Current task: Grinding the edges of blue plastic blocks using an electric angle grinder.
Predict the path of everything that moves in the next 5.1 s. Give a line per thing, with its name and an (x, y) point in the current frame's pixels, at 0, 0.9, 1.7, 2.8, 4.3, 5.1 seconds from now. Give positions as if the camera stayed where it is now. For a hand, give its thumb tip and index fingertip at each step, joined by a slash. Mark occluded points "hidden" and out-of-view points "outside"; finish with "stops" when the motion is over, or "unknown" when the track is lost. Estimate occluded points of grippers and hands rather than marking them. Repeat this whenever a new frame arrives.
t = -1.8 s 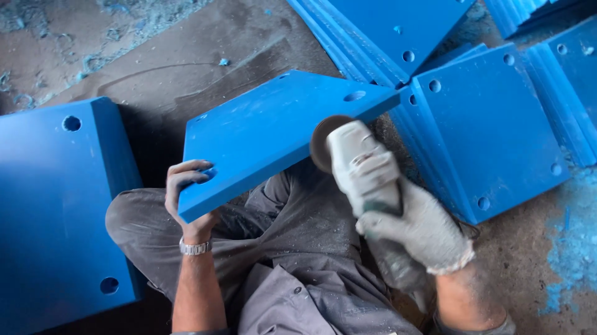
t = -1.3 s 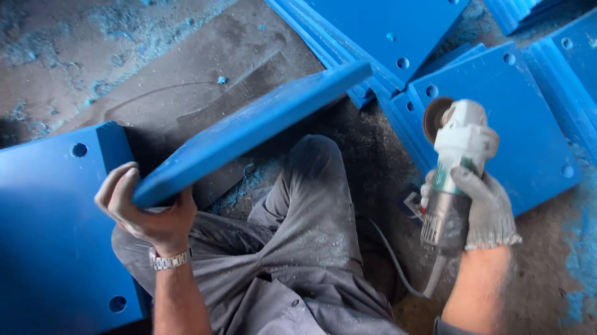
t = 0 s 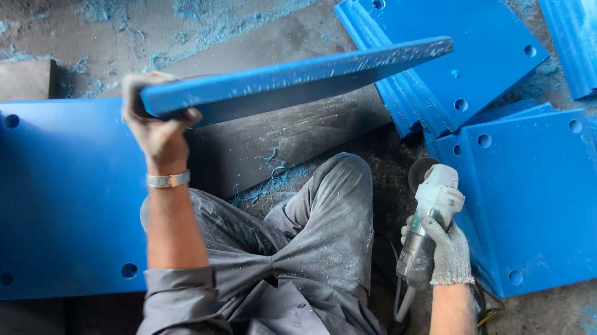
electric angle grinder: (428, 219) (410, 192) (424, 144) (418, 148) (311, 177) (212, 204)
blue plastic block with corner holes: (298, 84) (254, 111) (267, 124) (266, 125) (252, 129) (244, 132)
left hand: (190, 109)/(165, 85) (180, 146)/(152, 129) (187, 160)/(161, 151) (187, 162)/(160, 152) (185, 163)/(156, 154) (182, 167)/(152, 159)
right hand: (424, 221)/(427, 204) (393, 202)/(404, 179) (404, 156)/(422, 137) (394, 159)/(409, 140) (290, 200)/(312, 169) (200, 230)/(223, 191)

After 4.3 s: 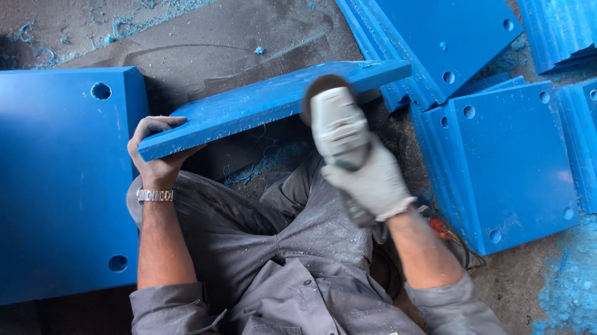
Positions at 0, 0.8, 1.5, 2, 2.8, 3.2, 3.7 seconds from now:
electric angle grinder: (345, 149) (247, 179) (212, 188) (221, 187) (213, 217) (328, 171) (425, 148)
blue plastic block with corner holes: (275, 102) (273, 104) (262, 105) (262, 110) (260, 107) (275, 108) (286, 110)
left hand: (204, 140)/(174, 129) (203, 144)/(171, 134) (191, 140)/(167, 131) (199, 143)/(171, 133) (193, 142)/(174, 137) (204, 147)/(180, 140) (208, 148)/(190, 140)
right hand: (325, 172)/(343, 142) (238, 206)/(256, 166) (203, 218)/(220, 176) (209, 218)/(226, 178) (203, 242)/(218, 205) (318, 182)/(320, 167) (417, 154)/(414, 136)

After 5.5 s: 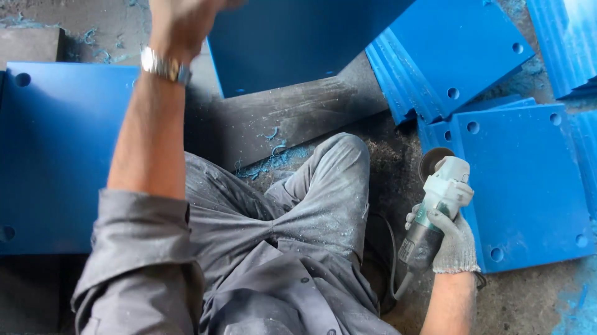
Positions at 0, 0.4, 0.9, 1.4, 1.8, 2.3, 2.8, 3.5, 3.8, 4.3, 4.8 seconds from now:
electric angle grinder: (435, 207) (438, 201) (449, 153) (444, 151) (423, 146) (347, 159) (365, 155) (330, 160) (372, 155) (347, 162) (281, 183)
blue plastic block with corner holes: (298, 37) (296, 96) (301, 104) (300, 104) (298, 102) (294, 107) (309, 91) (303, 98) (299, 103) (289, 103) (284, 100)
left hand: (240, 18)/outside (235, 118)/(211, 95) (238, 127)/(214, 108) (239, 126)/(214, 108) (235, 124)/(213, 112) (235, 127)/(214, 115) (251, 127)/(224, 109) (252, 133)/(226, 112) (247, 138)/(228, 119) (241, 138)/(224, 119) (240, 135)/(222, 119)
right hand: (431, 213)/(434, 189) (432, 209)/(434, 179) (427, 165)/(442, 150) (421, 161)/(440, 146) (398, 162)/(421, 141) (331, 180)/(362, 149) (348, 172)/(375, 144) (306, 182)/(335, 149) (347, 165)/(369, 146) (321, 178)/(344, 150) (260, 210)/(286, 171)

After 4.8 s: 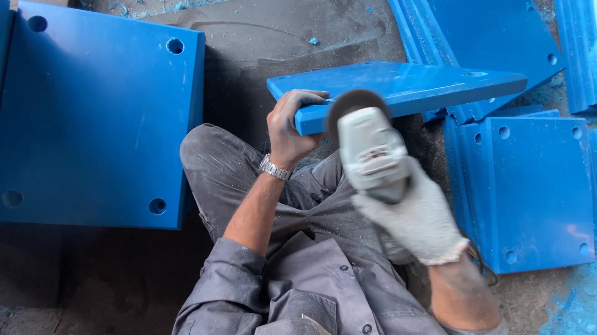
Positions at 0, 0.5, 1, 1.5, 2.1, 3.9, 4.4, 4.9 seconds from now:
electric angle grinder: (378, 177) (347, 177) (394, 197) (439, 196) (495, 193) (453, 172) (439, 163) (434, 160)
blue plastic block with corner holes: (396, 90) (395, 90) (403, 90) (436, 87) (469, 95) hidden (557, 27) (529, 26)
left hand: (332, 121)/(321, 102) (336, 122)/(320, 101) (327, 131)/(326, 113) (331, 132)/(329, 115) (342, 140)/(340, 122) unknown
right hand: (356, 203)/(380, 165) (335, 206)/(359, 164) (384, 222)/(396, 181) (439, 202)/(436, 182) (518, 188)/(509, 165) (451, 189)/(482, 166) (442, 180)/(456, 161) (436, 182)/(447, 161)

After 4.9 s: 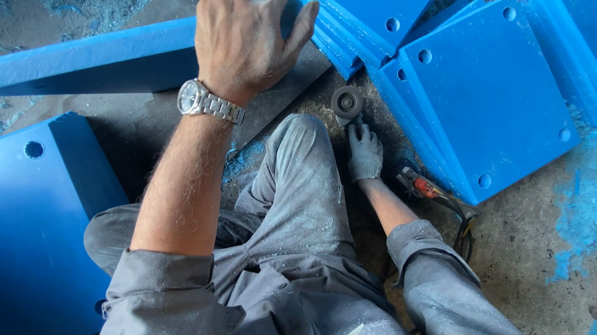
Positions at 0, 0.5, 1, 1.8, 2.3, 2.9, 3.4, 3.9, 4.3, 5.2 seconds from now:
electric angle grinder: (353, 123) (355, 145) (357, 168) stops
blue plastic block with corner holes: (140, 58) (155, 134) (204, 161) (46, 285) outside outside outside outside stops
blue plastic block with corner holes: (494, 98) (494, 98) (494, 98) (494, 98) (494, 98) (494, 98) (494, 98) (494, 98) (502, 140) (486, 142)
left hand: (308, 14)/(281, 4) (265, 123)/(239, 88) (132, 182)/(137, 171) outside outside outside outside (127, 256)/(101, 254) (301, 200)/(295, 187) (373, 193)/(368, 182)
right hand: (356, 150)/(354, 125) (302, 87)/(279, 84) (310, 144)/(302, 143) (209, 219)/(197, 204) outside (55, 285)/(70, 242) (61, 284)/(83, 245) (269, 163)/(281, 144) (426, 153)/(460, 150) (473, 239)/(500, 211)

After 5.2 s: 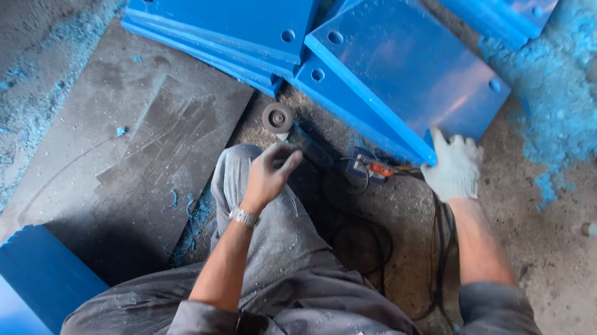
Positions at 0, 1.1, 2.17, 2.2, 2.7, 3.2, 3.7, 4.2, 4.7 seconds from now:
blue plastic block with corner holes: (410, 73) (111, 224) outside outside outside outside hidden outside outside
left hand: (300, 151)/(295, 144) (160, 178)/(157, 173) (178, 180)/(137, 152) (176, 178)/(137, 150) (46, 292)/outside (79, 266)/(26, 282) (76, 262)/(35, 277) (44, 275)/outside (84, 261)/(41, 277)
right hand: (422, 163)/(433, 126) (368, 183)/(358, 160) (200, 122)/(188, 120) (201, 120)/(188, 119) (175, 147)/(156, 132) (196, 83)/(179, 117) outside/(40, 147) outside (88, 52)/(121, 62)

